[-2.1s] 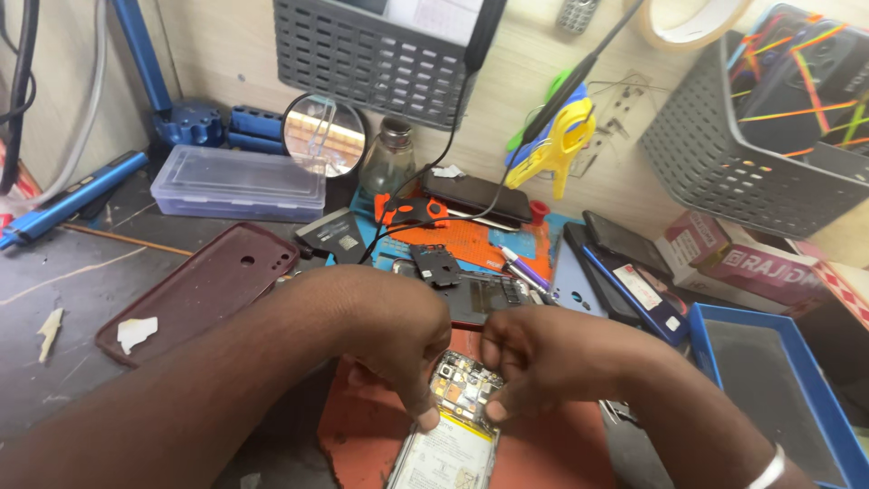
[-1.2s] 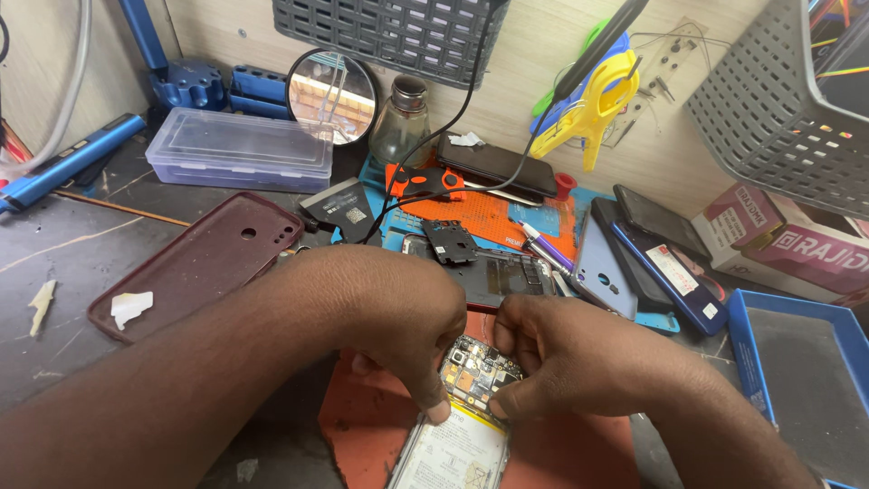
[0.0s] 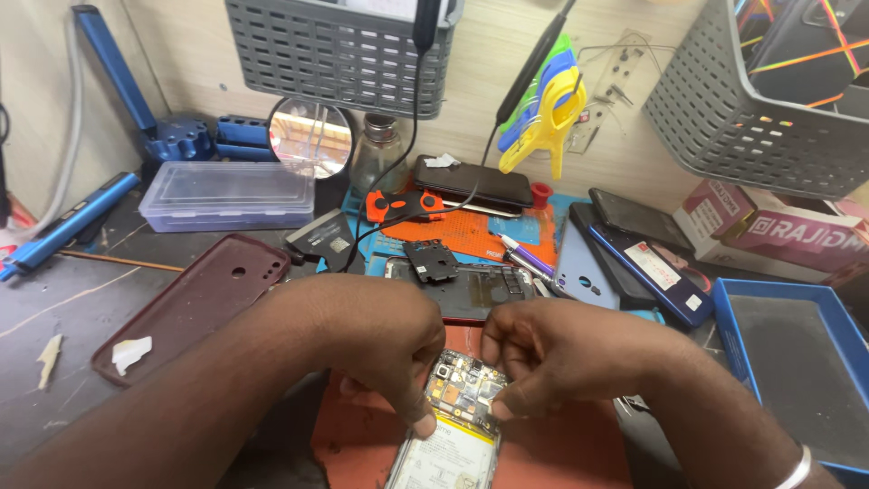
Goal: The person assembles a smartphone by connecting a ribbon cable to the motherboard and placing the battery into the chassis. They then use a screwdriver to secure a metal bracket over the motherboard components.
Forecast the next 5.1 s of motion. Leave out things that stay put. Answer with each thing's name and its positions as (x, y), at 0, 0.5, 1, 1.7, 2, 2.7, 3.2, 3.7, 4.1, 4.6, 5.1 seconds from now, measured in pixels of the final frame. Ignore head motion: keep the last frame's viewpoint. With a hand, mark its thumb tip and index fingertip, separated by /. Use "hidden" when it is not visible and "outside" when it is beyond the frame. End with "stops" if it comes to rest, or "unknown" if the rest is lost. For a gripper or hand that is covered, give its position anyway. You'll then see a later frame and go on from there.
black motherboard cover plate: (430, 261) (430, 261) (430, 261) (430, 261) (430, 261) (430, 261) (430, 261) (439, 261) (486, 282) (504, 324) (478, 247)
left hand: (417, 448)/(379, 397) (415, 446)/(380, 396) (415, 446)/(380, 396) (411, 447)/(375, 397) (409, 448)/(369, 403) (413, 442)/(378, 396) (437, 327)/(434, 269) (449, 294)/(428, 247) (513, 332)/(479, 245) (486, 234)/(460, 251) (462, 237)/(463, 232)
right hand: (500, 415)/(494, 375) (475, 428)/(489, 376) (475, 431)/(489, 372) (476, 428)/(490, 375) (468, 431)/(482, 375) (482, 424)/(500, 376) (515, 304)/(529, 300) (507, 307)/(526, 294) (523, 276)/(509, 265) (521, 306)/(511, 295) (532, 340)/(535, 349)

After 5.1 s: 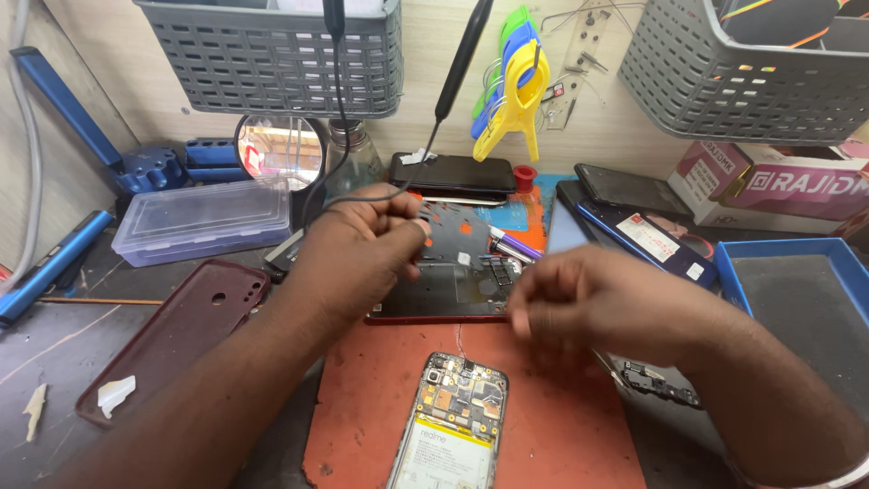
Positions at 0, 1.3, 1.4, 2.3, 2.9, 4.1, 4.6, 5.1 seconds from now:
black motherboard cover plate: (451, 238) (469, 267) stops
left hand: (428, 230)/(430, 225) (446, 257)/(443, 250) stops
right hand: (513, 327)/(519, 335) (500, 406)/(499, 385) (501, 407)/(500, 386) (502, 409)/(498, 387) (500, 393)/(506, 379) (500, 409)/(504, 370) (491, 399)/(503, 363) (493, 396)/(500, 381)

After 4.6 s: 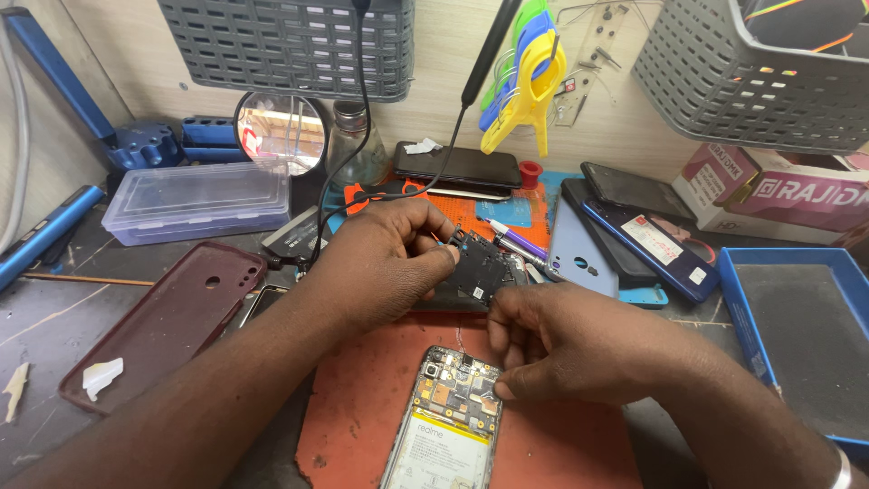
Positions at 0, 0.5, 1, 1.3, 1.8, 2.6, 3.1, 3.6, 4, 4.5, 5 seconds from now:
right hand: (494, 396)/(507, 360) (496, 393)/(504, 377) (507, 395)/(503, 382) (518, 398)/(507, 383) (516, 393)/(510, 385) (524, 393)/(524, 397) (541, 387)/(513, 391) (526, 384)/(501, 391) (513, 383)/(505, 387) (494, 370)/(492, 362) (489, 373)/(492, 370)

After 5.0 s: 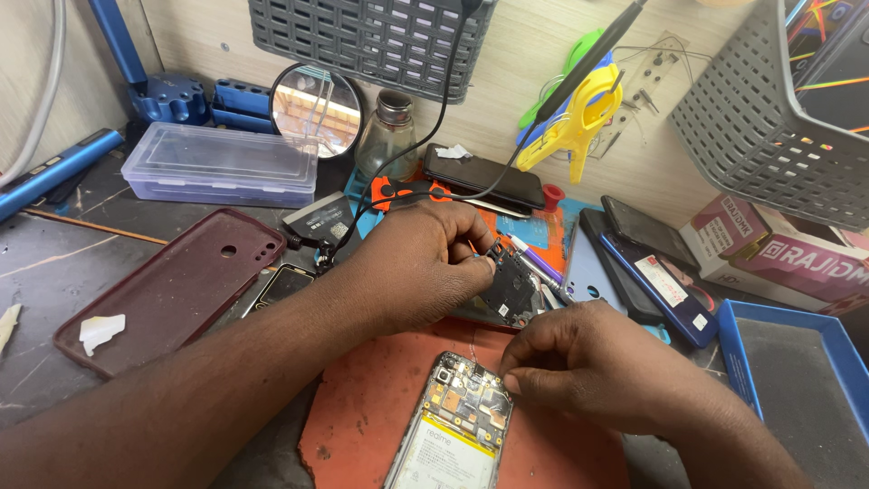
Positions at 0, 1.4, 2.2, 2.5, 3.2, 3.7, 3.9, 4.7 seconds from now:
right hand: (511, 389)/(510, 387) (511, 393)/(522, 389) (513, 391)/(527, 397) (509, 396)/(516, 392) (508, 392)/(522, 393) (516, 387)/(526, 394) (519, 389)/(525, 394) (509, 419)/(515, 391)

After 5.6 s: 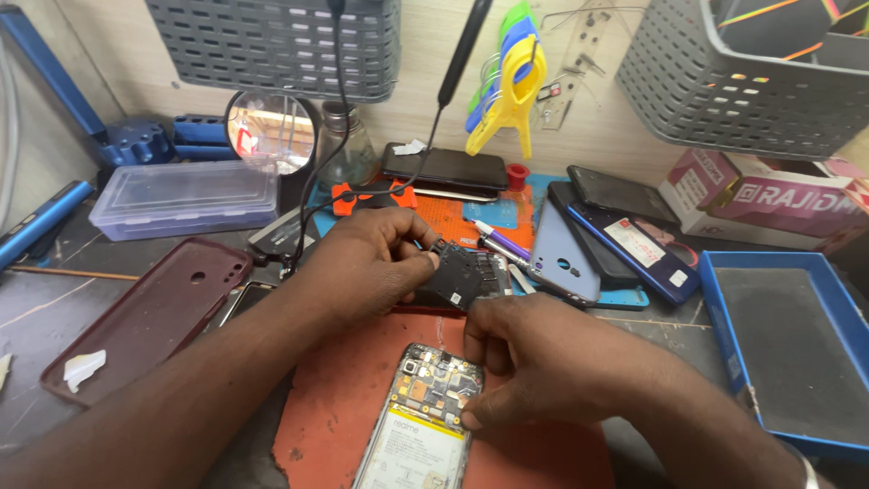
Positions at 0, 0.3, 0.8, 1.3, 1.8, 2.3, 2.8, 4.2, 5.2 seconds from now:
black motherboard cover plate: (451, 274) (453, 273) (458, 269) (455, 370) (436, 392) (437, 384) stops
left hand: (434, 263)/(432, 252) (435, 262)/(433, 252) (433, 258)/(431, 247) (447, 252)/(421, 273) (426, 368)/(411, 352) (414, 380)/(414, 349) (418, 352)/(411, 339) (404, 376)/(411, 350) (399, 363)/(406, 342)
right hand: (470, 423)/(483, 369) (471, 427)/(483, 370) (478, 333)/(501, 330) (481, 350)/(485, 350) (449, 378)/(483, 376) (464, 420)/(491, 371) (448, 423)/(495, 371) (438, 425)/(462, 366) (436, 461)/(433, 365)

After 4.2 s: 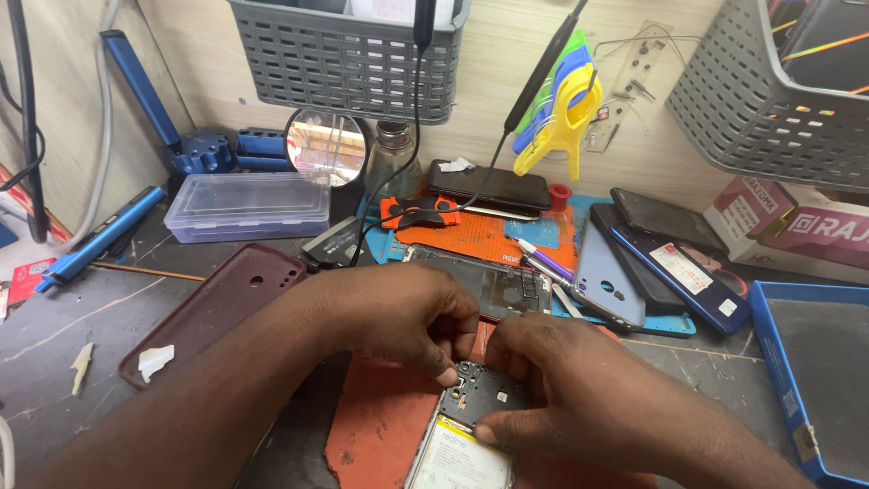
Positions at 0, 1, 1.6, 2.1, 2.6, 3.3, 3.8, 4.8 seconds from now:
left hand: (448, 389)/(454, 363) (443, 376)/(449, 356) (445, 394)/(450, 364) (441, 409)/(450, 363) (465, 422)/(459, 361) (468, 421)/(469, 358) (463, 422)/(462, 359) (480, 431)/(456, 358)
right hand: (483, 440)/(506, 383) (482, 475)/(477, 380) (506, 425)/(500, 374) (522, 409)/(494, 378) (523, 433)/(514, 374) (524, 397)/(533, 376) (526, 408)/(535, 387) (522, 436)/(535, 388)

